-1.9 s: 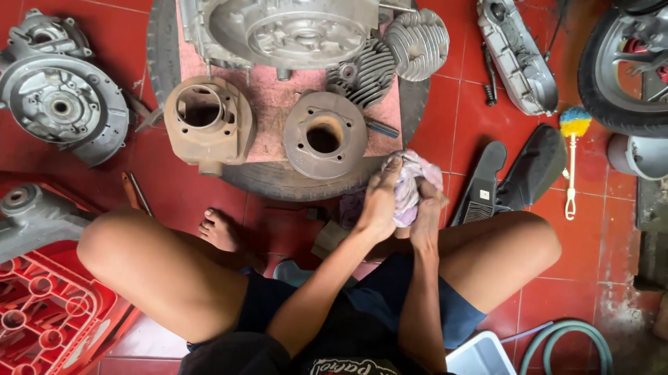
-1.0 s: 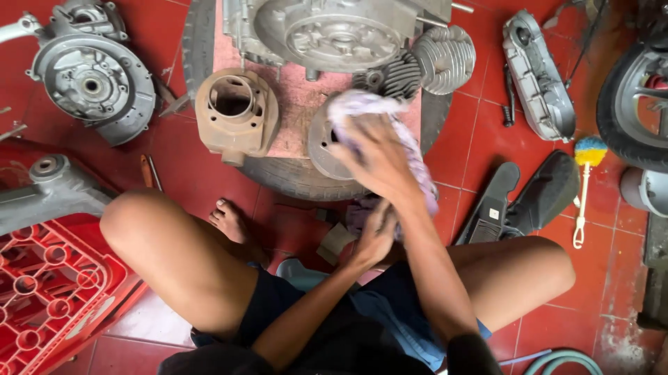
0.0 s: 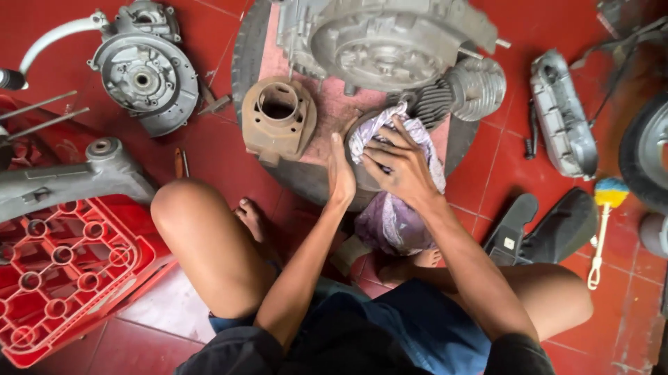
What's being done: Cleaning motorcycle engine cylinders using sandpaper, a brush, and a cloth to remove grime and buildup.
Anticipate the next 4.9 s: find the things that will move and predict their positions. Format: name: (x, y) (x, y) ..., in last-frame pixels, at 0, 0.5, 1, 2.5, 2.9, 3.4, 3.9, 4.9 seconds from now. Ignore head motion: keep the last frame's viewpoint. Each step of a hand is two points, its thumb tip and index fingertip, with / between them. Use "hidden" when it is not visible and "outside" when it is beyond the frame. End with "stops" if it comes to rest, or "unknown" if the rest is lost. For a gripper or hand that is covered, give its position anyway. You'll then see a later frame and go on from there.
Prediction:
purple patterned cloth: (399, 177) (400, 176) (404, 185) (409, 193) (406, 199) (404, 170) (427, 202) (415, 185)
left hand: (342, 121)/(354, 113) (348, 130)/(361, 116) (351, 130)/(368, 118) (354, 136)/(361, 116) (351, 136)/(358, 116) (320, 139)/(356, 114) (361, 143)/(361, 119) (345, 119)/(352, 110)
right hand: (364, 155)/(364, 153) (369, 149)/(368, 145) (402, 156)/(409, 139) (413, 139)/(408, 123) (409, 153)/(413, 137) (369, 158)/(351, 139) (485, 222)/(467, 208) (357, 193)/(357, 174)

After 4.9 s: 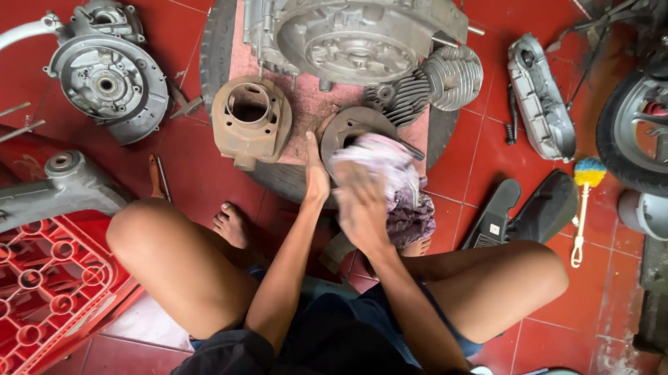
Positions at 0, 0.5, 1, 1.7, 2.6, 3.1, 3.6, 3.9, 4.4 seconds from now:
purple patterned cloth: (391, 182) (400, 195) (394, 209) (427, 204) (442, 187) (422, 190) (429, 205) stops
gray-brown sandpaper piece: (336, 250) (336, 250) (336, 250) (348, 238) (387, 242) (380, 245) (319, 202) (328, 209) (340, 211)
red-handled wire brush: hidden hidden hidden (326, 205) (326, 205) (326, 205) (348, 209) (365, 212) (404, 219)
left hand: (319, 116)/(327, 105) (320, 120)/(330, 115) (320, 162)/(309, 149) (334, 246)/(328, 245) (391, 208)/(386, 186) (383, 218)/(373, 201) (303, 170)/(309, 165) (326, 176)/(330, 181) (309, 174)/(345, 166)
right hand: (337, 191)/(336, 172) (390, 178)/(388, 150) (433, 194)/(424, 189) (419, 202)/(424, 194) (405, 216)/(408, 198) (403, 191)/(414, 189) (336, 219)/(340, 206) (315, 227)/(318, 214) (364, 221)/(374, 221)

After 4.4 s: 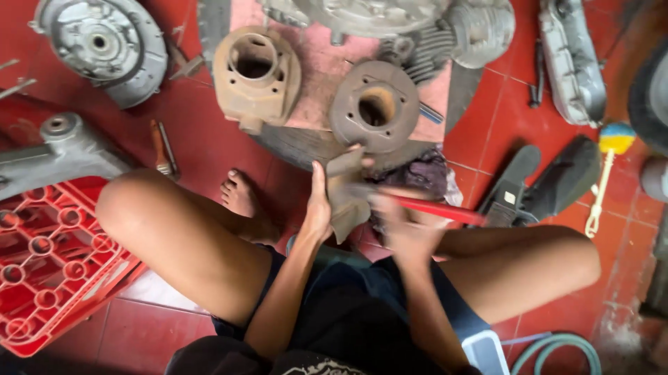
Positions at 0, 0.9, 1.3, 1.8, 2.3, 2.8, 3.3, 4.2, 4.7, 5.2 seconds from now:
gray-brown sandpaper piece: (348, 194) (376, 225) (383, 221) (382, 228) (389, 229) (389, 227) (385, 222) (406, 188) (401, 193) (392, 203)
red-handled wire brush: (417, 204) (408, 239) (419, 208) (431, 220) (430, 229) (431, 226) (433, 237) (411, 238) (442, 220) (434, 211)
left hand: (316, 153)/(354, 146) (361, 177)/(391, 178) (371, 167)/(401, 178) (361, 182)/(384, 166) (360, 184)/(388, 170) (371, 173)/(387, 174) (372, 180)/(390, 177) (376, 166)/(387, 171) (371, 178)/(387, 189) (363, 165)/(392, 170)
right hand: (372, 205)/(384, 205) (369, 246)/(374, 240) (400, 201)/(403, 191) (400, 207)/(408, 208) (403, 212)/(411, 213) (407, 206)/(400, 219) (393, 220)/(401, 211) (368, 223)/(374, 216) (408, 212)/(400, 209) (389, 199)/(391, 196)

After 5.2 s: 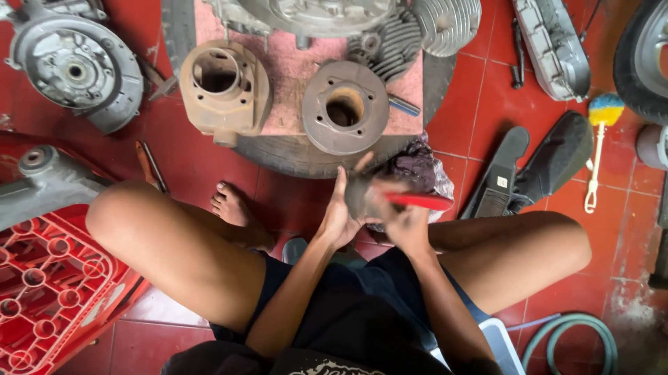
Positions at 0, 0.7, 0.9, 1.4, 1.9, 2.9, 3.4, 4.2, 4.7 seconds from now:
gray-brown sandpaper piece: (367, 195) (375, 190) (376, 191) (372, 194) (368, 189) (375, 183) (365, 190) (366, 180) (358, 184)
red-handled wire brush: (405, 199) (404, 195) (392, 207) (402, 196) (383, 209) (398, 201) (382, 213) (410, 200) (383, 235)
left hand: (339, 160)/(371, 161) (339, 166)/(365, 160) (341, 166)/(364, 157) (357, 172)/(360, 173) (342, 163)/(353, 165) (343, 170)/(358, 174) (333, 167)/(362, 163) (338, 167)/(362, 150) (343, 192)/(347, 189)
right hand: (368, 190)/(369, 188) (376, 191)/(377, 191) (367, 207)/(371, 204) (377, 186)/(378, 187) (356, 205)/(355, 205) (371, 190)/(373, 198) (356, 212)/(358, 209) (379, 190)/(384, 188) (350, 202)/(355, 191)

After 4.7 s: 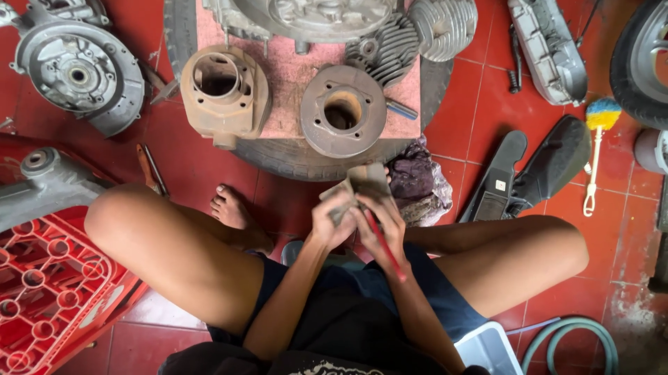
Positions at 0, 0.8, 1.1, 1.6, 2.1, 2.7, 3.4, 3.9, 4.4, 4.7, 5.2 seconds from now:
gray-brown sandpaper piece: (357, 190) (359, 203) (361, 201) (353, 180) (353, 185) (350, 209) (359, 184) (388, 122) hidden hidden hidden
red-handled wire brush: (380, 237) (412, 205) (418, 179) (398, 92) stops
left hand: (342, 197)/(346, 194) (350, 203)/(358, 195) (343, 209)/(351, 201) (331, 176)/(338, 167) (352, 182)/(347, 189) (359, 193)/(357, 192) (363, 185)/(360, 169) (344, 165)/(345, 97) (348, 166)/(340, 137) (354, 168)/(349, 134) (355, 164)/(351, 129)
right hand: (348, 206)/(354, 195) (385, 181)/(384, 177) (409, 163)/(406, 171) (382, 112)/(410, 95) (425, 148)/(398, 147) (360, 194)/(349, 209) (375, 176)/(371, 172) (373, 132)/(372, 109) (371, 131)/(376, 110) (374, 125)/(378, 103) (369, 151)/(370, 130)

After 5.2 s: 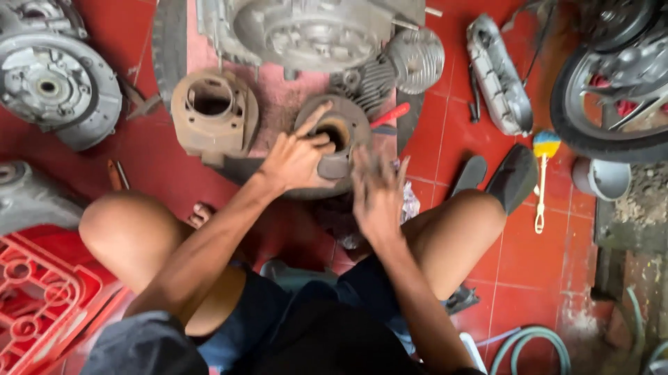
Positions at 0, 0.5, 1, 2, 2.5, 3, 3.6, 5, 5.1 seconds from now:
gray-brown sandpaper piece: hidden hidden hidden hidden (370, 217) (316, 138) (303, 116) (326, 116) (326, 118)
red-handled wire brush: (386, 117) (386, 117) (386, 117) (386, 117) (386, 117) (386, 117) (436, 128) (400, 129) (396, 131)
left hand: (339, 184)/(335, 151) (335, 186)/(334, 153) (335, 182)/(329, 153) (338, 189)/(332, 156) (335, 180)/(341, 139) (323, 138)/(319, 151) (311, 149)/(327, 130) (351, 190)/(338, 117) (351, 190)/(339, 118)
right hand: (354, 172)/(355, 153) (362, 134)/(365, 115) (351, 172)/(355, 153) (356, 165)/(357, 145) (394, 211)/(380, 209) (399, 131)/(390, 144) (417, 127)/(439, 120) (387, 147)/(377, 138) (393, 152)/(377, 147)

